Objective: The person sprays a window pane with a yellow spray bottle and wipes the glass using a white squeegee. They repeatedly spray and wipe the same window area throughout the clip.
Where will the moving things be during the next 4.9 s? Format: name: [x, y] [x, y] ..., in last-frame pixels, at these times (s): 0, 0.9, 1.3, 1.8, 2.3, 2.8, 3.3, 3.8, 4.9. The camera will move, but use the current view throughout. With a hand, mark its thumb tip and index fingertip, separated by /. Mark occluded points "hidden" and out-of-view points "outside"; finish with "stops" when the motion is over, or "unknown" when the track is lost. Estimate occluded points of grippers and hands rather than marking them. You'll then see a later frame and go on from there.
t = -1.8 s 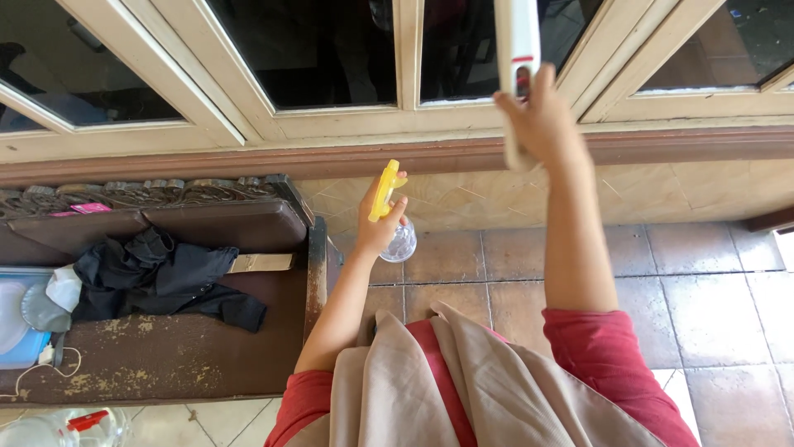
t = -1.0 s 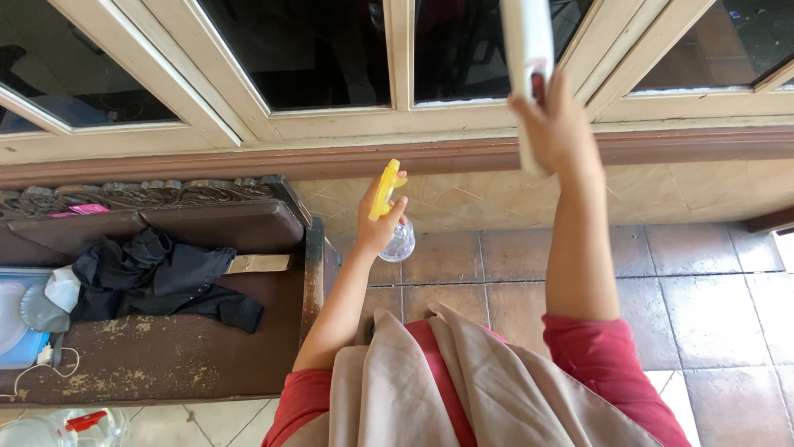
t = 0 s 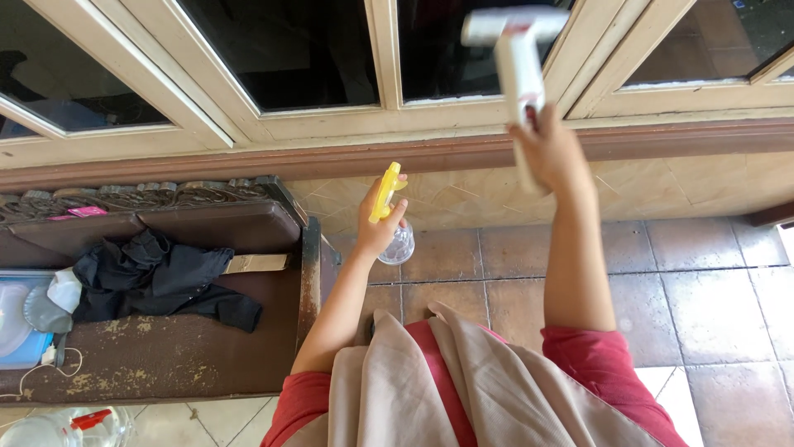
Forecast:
clear spray bottle with yellow trigger head: [390, 214] [428, 146] [404, 154] [377, 195] [373, 200] [389, 208] [394, 210] [391, 218] [383, 221]
white squeegee with red accents: [524, 89] [501, 148] [518, 143] [492, 40] [524, 73] [510, 154] [508, 42] [484, 100] [523, 34]
left hand: [406, 202]/[396, 172] [449, 127]/[444, 95] [417, 142]/[409, 109] [389, 185]/[387, 149] [390, 190]/[381, 158] [404, 201]/[396, 167] [411, 204]/[408, 169] [404, 212]/[399, 178] [395, 216]/[389, 183]
right hand: [501, 127]/[530, 128] [483, 183]/[500, 174] [509, 188]/[521, 158] [479, 104]/[504, 41] [506, 130]/[539, 73] [498, 188]/[519, 155] [490, 91]/[529, 29] [476, 151]/[497, 109] [508, 88]/[540, 22]

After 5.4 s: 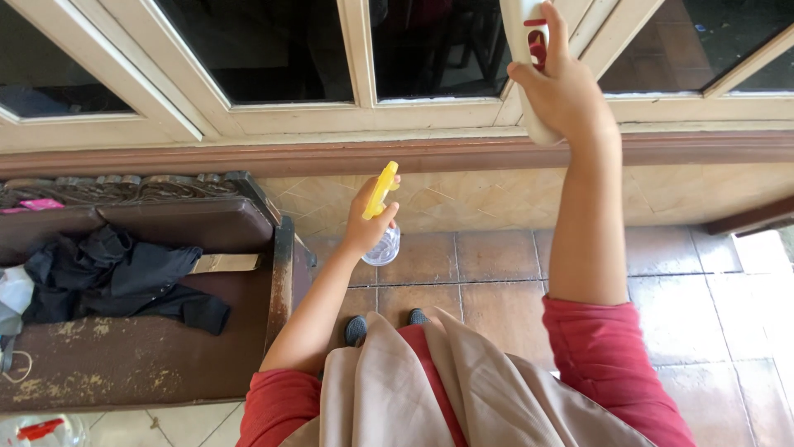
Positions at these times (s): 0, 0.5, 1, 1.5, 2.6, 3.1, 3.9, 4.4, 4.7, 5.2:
clear spray bottle with yellow trigger head: [381, 212] [375, 199] [347, 206] [338, 210] [322, 207] [326, 212] [322, 211] [326, 204] [332, 202] [340, 203]
white squeegee with red accents: [530, 22] [527, 22] [505, 78] [492, 121] [491, 83] [469, 100] [440, 111] [484, 23] [464, 74] [483, 93]
left hand: [395, 208]/[394, 174] [393, 197]/[395, 164] [362, 203]/[363, 170] [356, 206]/[357, 177] [337, 204]/[338, 171] [342, 207]/[345, 177] [339, 203]/[339, 174] [342, 203]/[348, 172] [348, 201]/[353, 169] [354, 201]/[359, 166]
right hand: [517, 69]/[547, 2] [518, 66]/outside [495, 114]/[520, 66] [477, 140]/[502, 120] [479, 124]/[500, 59] [458, 131]/[474, 89] [430, 142]/[446, 100] [480, 76]/outside [453, 119]/[474, 55] [480, 127]/[494, 73]

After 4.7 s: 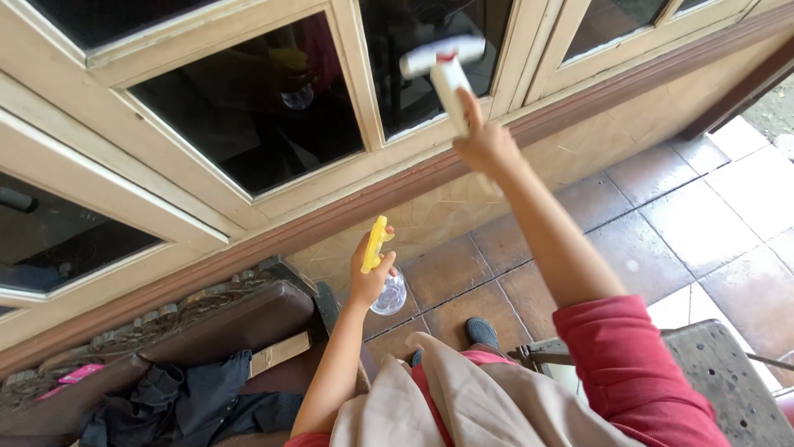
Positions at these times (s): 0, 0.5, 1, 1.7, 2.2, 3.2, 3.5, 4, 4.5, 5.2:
clear spray bottle with yellow trigger head: [381, 264] [388, 262] [404, 261] [412, 259] [418, 261] [416, 264] [416, 267] [409, 275] stops
white squeegee with red accents: [458, 104] [482, 114] [472, 90] [487, 89] [469, 124] [454, 143] [457, 162] [421, 178] [478, 145] [449, 123]
left hand: [394, 257]/[388, 227] [399, 255]/[392, 222] [414, 252]/[402, 222] [420, 248]/[402, 220] [426, 249]/[408, 221] [422, 251]/[405, 226] [422, 253]/[403, 227] [415, 261]/[397, 238] stops
right hand: [463, 146]/[460, 85] [492, 144]/[484, 93] [472, 125]/[476, 69] [483, 128]/[484, 71] [470, 154]/[469, 107] [454, 170]/[456, 126] [457, 183]/[459, 143] [414, 202]/[418, 161] [468, 168]/[482, 135] [443, 149]/[451, 104]

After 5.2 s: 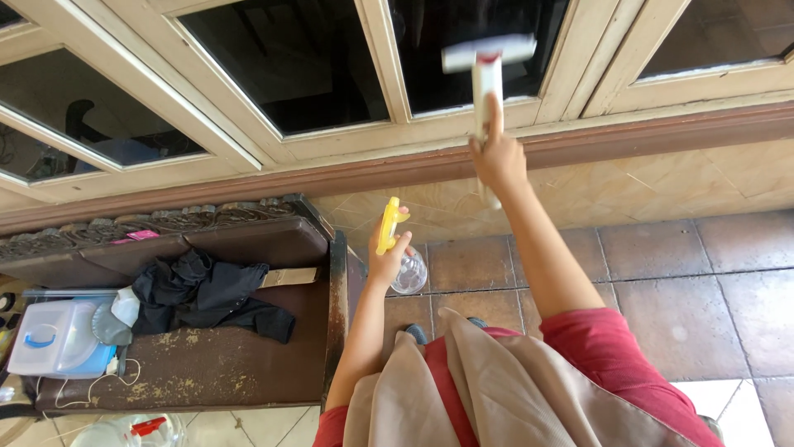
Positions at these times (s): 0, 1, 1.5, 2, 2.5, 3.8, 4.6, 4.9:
clear spray bottle with yellow trigger head: [397, 246] [398, 246] [400, 245] [400, 245] [400, 248] [405, 234] [411, 214] [428, 179]
white squeegee with red accents: [488, 109] [496, 120] [525, 47] [507, 117] [493, 104] [490, 89] [495, 174] [522, 172]
left hand: [408, 237]/[399, 208] [410, 235]/[398, 206] [413, 234]/[402, 204] [413, 234]/[401, 206] [413, 240]/[402, 208] [420, 224]/[409, 192] [428, 200]/[418, 168] [438, 163]/[433, 130]
right hand: [475, 135]/[495, 89] [484, 146]/[501, 101] [509, 75]/[539, 10] [497, 138]/[521, 95] [482, 126]/[514, 77] [476, 129]/[503, 63] [477, 200]/[501, 188] [512, 191]/[523, 183]

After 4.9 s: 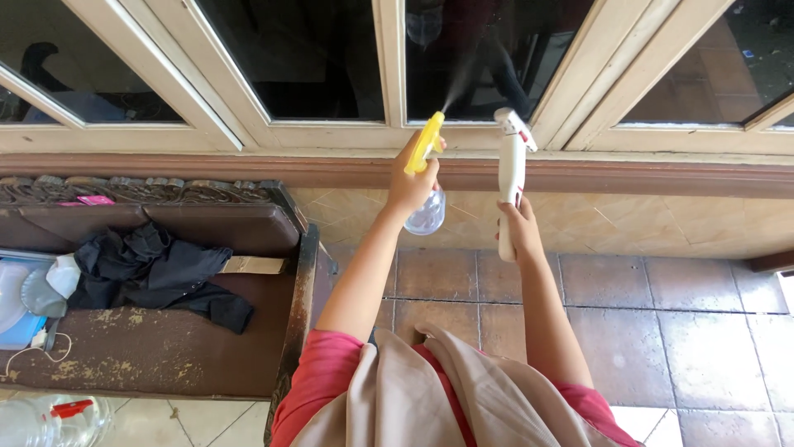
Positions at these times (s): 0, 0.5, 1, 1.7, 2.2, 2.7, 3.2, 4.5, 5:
clear spray bottle with yellow trigger head: [424, 174] [402, 208] [385, 221] stops
white squeegee with red accents: [511, 181] [517, 76] [473, 152] [460, 114] [452, 156] [469, 125] [481, 71] [462, 68] [556, 70]
left hand: [437, 159]/[437, 127] [416, 202]/[412, 160] [397, 215]/[390, 176] [397, 215]/[388, 180] [399, 217]/[393, 185] [397, 218]/[391, 186] [401, 218]/[394, 179] [397, 217]/[390, 180] [400, 215]/[395, 175]
right hand: [500, 198]/[510, 192] [490, 132]/[528, 67] [461, 195]/[479, 150] [444, 162]/[465, 111] [441, 196]/[454, 151] [453, 158]/[472, 112] [466, 123]/[500, 52] [443, 121]/[480, 48] [529, 114]/[578, 52]

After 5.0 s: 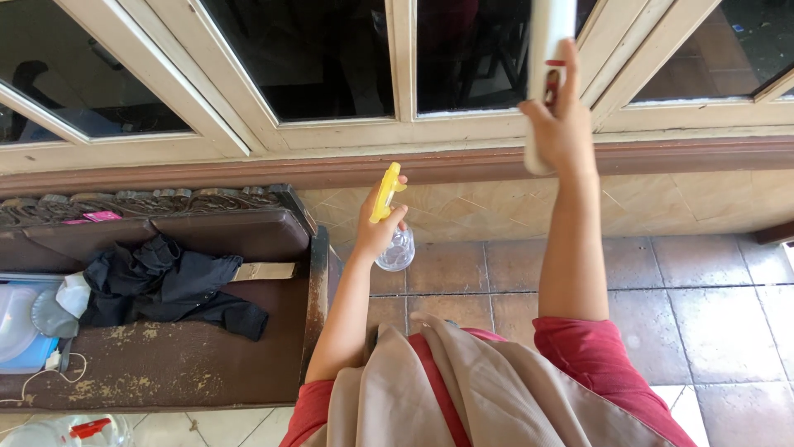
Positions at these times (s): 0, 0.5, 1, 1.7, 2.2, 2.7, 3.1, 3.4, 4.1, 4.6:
white squeegee with red accents: [551, 57] [478, 73] [553, 79] [488, 70] [481, 80] [496, 81] [491, 64] [483, 105] [491, 77] [467, 147]
left hand: [404, 211]/[397, 171] [411, 211]/[405, 172] [418, 209]/[414, 170] [419, 209]/[414, 173] [412, 210]/[406, 170] [412, 209]/[406, 173] [411, 211]/[404, 173] [410, 210]/[404, 171] [413, 211]/[406, 171] [417, 208]/[411, 172]
right hand: [526, 102]/[572, 38] [458, 127]/[490, 54] [529, 124]/[568, 61] [471, 121]/[505, 53] [466, 126]/[497, 64] [477, 122]/[512, 62] [473, 106]/[511, 45] [474, 143]/[495, 89] [474, 116]/[513, 57] [457, 177]/[475, 137]

